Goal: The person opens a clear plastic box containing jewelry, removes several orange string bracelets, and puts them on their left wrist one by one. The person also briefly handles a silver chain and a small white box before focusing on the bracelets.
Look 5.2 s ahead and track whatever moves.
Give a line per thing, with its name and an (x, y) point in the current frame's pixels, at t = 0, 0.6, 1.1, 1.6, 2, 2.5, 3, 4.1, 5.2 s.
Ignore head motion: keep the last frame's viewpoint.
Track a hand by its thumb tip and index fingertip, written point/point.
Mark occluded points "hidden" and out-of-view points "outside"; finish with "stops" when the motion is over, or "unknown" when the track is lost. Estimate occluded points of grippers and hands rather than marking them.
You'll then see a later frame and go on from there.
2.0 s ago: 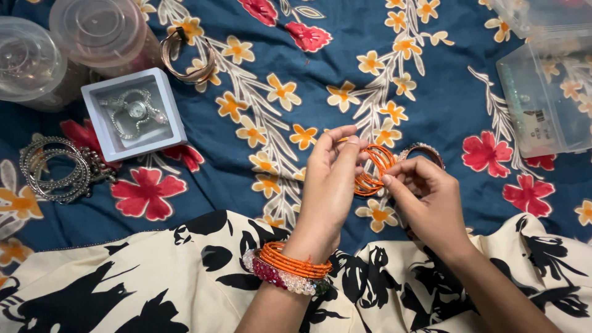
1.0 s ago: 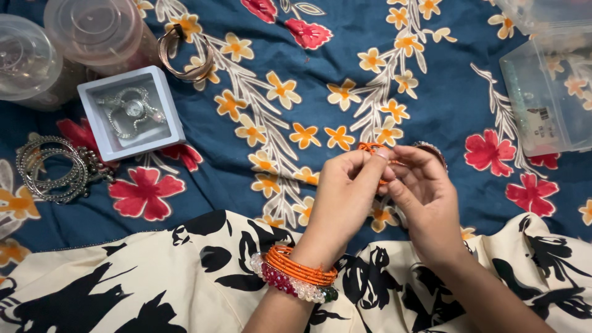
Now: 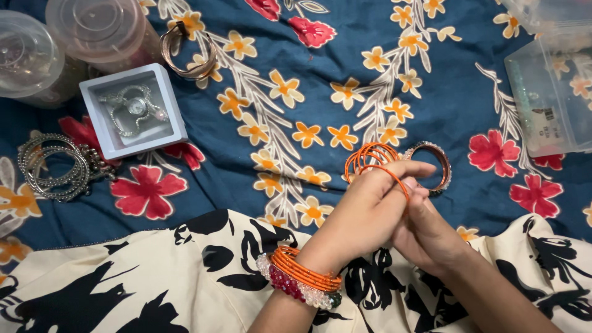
thin orange bangle: (385, 182) (380, 221) (330, 264) hidden hidden hidden hidden hidden hidden
thin orange bangle: hidden hidden hidden hidden (377, 170) (376, 173) (368, 151) outside outside
left hand: (409, 182)/(431, 172) (437, 205)/(456, 162) (419, 175)/(417, 152) (346, 129)/(349, 116) (349, 132)/(355, 120) (351, 133)/(357, 122) (386, 148)/(396, 152) outside outside
right hand: (418, 195)/(381, 179) (418, 238)/(346, 204) (354, 279)/(313, 242) (354, 226)/(338, 205) (398, 175)/(392, 167) (384, 184)/(385, 168) (390, 184)/(395, 162) outside/(490, 293) outside

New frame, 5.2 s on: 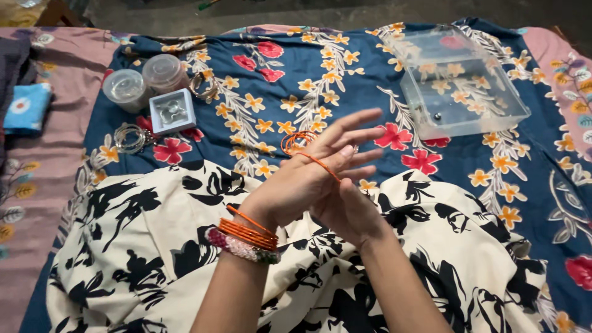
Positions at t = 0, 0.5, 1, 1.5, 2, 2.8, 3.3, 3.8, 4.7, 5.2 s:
thin orange bangle: (318, 166) (315, 166) (296, 176) (286, 176) (279, 179) hidden hidden hidden hidden hidden
thin orange bangle: hidden hidden hidden hidden hidden hidden hidden (306, 150) (306, 165) (297, 157)
left hand: (353, 146)/(373, 117) (359, 145)/(370, 96) (343, 161)/(348, 103) (321, 145)/(327, 101) (314, 142)/(328, 104) (278, 90)/(293, 86) (255, 118)/(266, 115) (257, 141)/(267, 138) (309, 172)/(312, 170) (300, 162)/(309, 165)
right hand: (349, 182)/(302, 162) (354, 186)/(289, 152) (329, 193)/(275, 167) (315, 192)/(278, 164) (307, 192)/(275, 177) (335, 157)/(334, 152) (311, 171)/(300, 148) (317, 150)/(319, 148) (309, 180)/(311, 167) (310, 169)/(300, 151)

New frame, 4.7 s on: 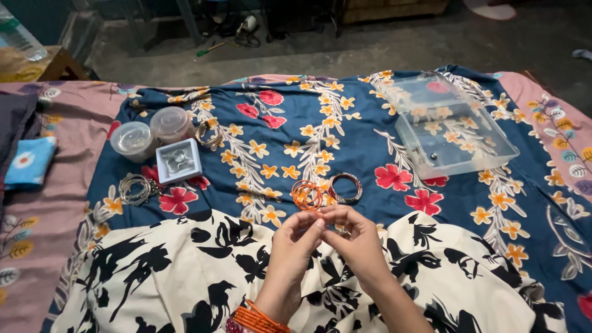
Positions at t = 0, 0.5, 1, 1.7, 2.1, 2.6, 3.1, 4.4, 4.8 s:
thin orange bangle: (316, 215) (307, 208) (309, 219) (331, 240) (331, 241) (323, 233) hidden hidden hidden
left hand: (320, 222)/(322, 219) (312, 213)/(320, 216) (326, 217)/(347, 198) (373, 232)/(381, 203) (361, 249)/(393, 203) (368, 217)/(380, 191) (328, 179)/(332, 167) (301, 217)/(307, 207) (310, 217)/(317, 210)
right hand: (320, 229)/(321, 216) (322, 220)/(309, 200) (334, 232)/(308, 206) (365, 261)/(314, 217) (360, 263)/(318, 214) (345, 262)/(302, 216) (313, 230)/(306, 213) (329, 208)/(325, 202) (325, 209)/(323, 200)

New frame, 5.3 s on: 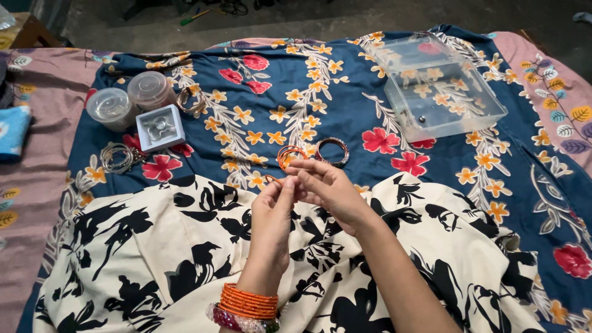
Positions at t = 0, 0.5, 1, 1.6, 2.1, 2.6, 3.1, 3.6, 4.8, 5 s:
thin orange bangle: (278, 182) (291, 182) (281, 186) (267, 206) (265, 217) (270, 210) (252, 264) hidden hidden hidden
left hand: (289, 179)/(301, 182) (294, 198)/(306, 162) (290, 184)/(299, 157) (293, 184)/(286, 142) (296, 181)/(295, 142) (308, 165)/(306, 141) (259, 124)/(288, 120) (232, 172)/(245, 166) (220, 184)/(231, 177) (215, 187)/(223, 182)
right hand: (301, 173)/(290, 166) (299, 173)/(288, 175) (297, 184)/(288, 183) (289, 202)/(265, 197) (294, 218)/(251, 214) (302, 214)/(241, 205) (275, 262)/(230, 241) (305, 185)/(309, 163) (260, 272)/(254, 170) (249, 297)/(252, 172)

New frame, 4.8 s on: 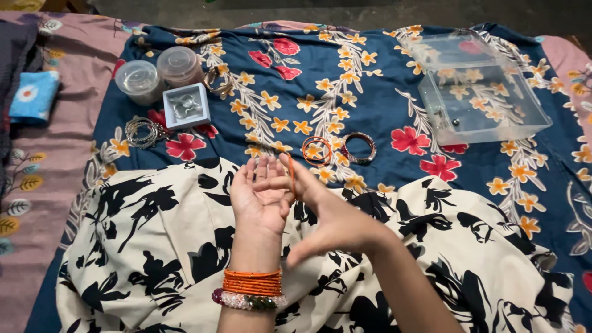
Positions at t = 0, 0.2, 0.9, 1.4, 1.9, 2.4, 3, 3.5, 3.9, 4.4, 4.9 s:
thin orange bangle: (291, 176) (283, 175) (260, 185) (311, 159) (335, 156) (331, 164) (312, 175) (316, 179) (312, 199) (256, 290) hidden
left hand: (243, 167)/(254, 160) (238, 169)/(246, 165) (242, 168)/(258, 166) (268, 158)/(277, 152) (326, 155)/(339, 157) (341, 157)/(360, 156) (322, 149)/(347, 137) (340, 161)/(345, 116) (348, 159)/(355, 115) (296, 127)/(308, 109) (287, 129)/(298, 112)
right hand: (289, 261)/(285, 155) (275, 285)/(284, 158) (252, 327)/(256, 181) (308, 197)/(307, 145) (343, 161)/(333, 154) (341, 168)/(334, 138) (333, 190)/(315, 170) (336, 191)/(286, 171) (352, 203)/(272, 194) (296, 277)/(237, 256) outside/(232, 275)

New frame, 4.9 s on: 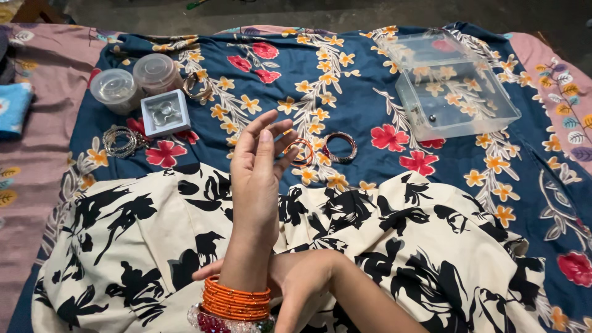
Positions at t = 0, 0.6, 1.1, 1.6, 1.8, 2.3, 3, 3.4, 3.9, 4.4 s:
thin orange bangle: hidden hidden hidden hidden hidden hidden hidden hidden (301, 153) (303, 165)
left hand: (264, 132)/(276, 115) (281, 143)/(283, 128) (259, 151)/(266, 141) (254, 150)/(262, 140) (265, 149)/(272, 138) (266, 149)/(274, 139) (264, 148)/(270, 139) (271, 152)/(278, 142) (257, 148)/(264, 140) (255, 153)/(261, 144)
right hand: outside/(217, 279) (273, 322)/(221, 257) (293, 278)/(260, 243) (281, 300)/(224, 244) (283, 311)/(221, 245) (282, 329)/(226, 280) (278, 287)/(238, 239) (282, 295)/(239, 253) (310, 188)/(302, 168) (305, 178)/(303, 166)

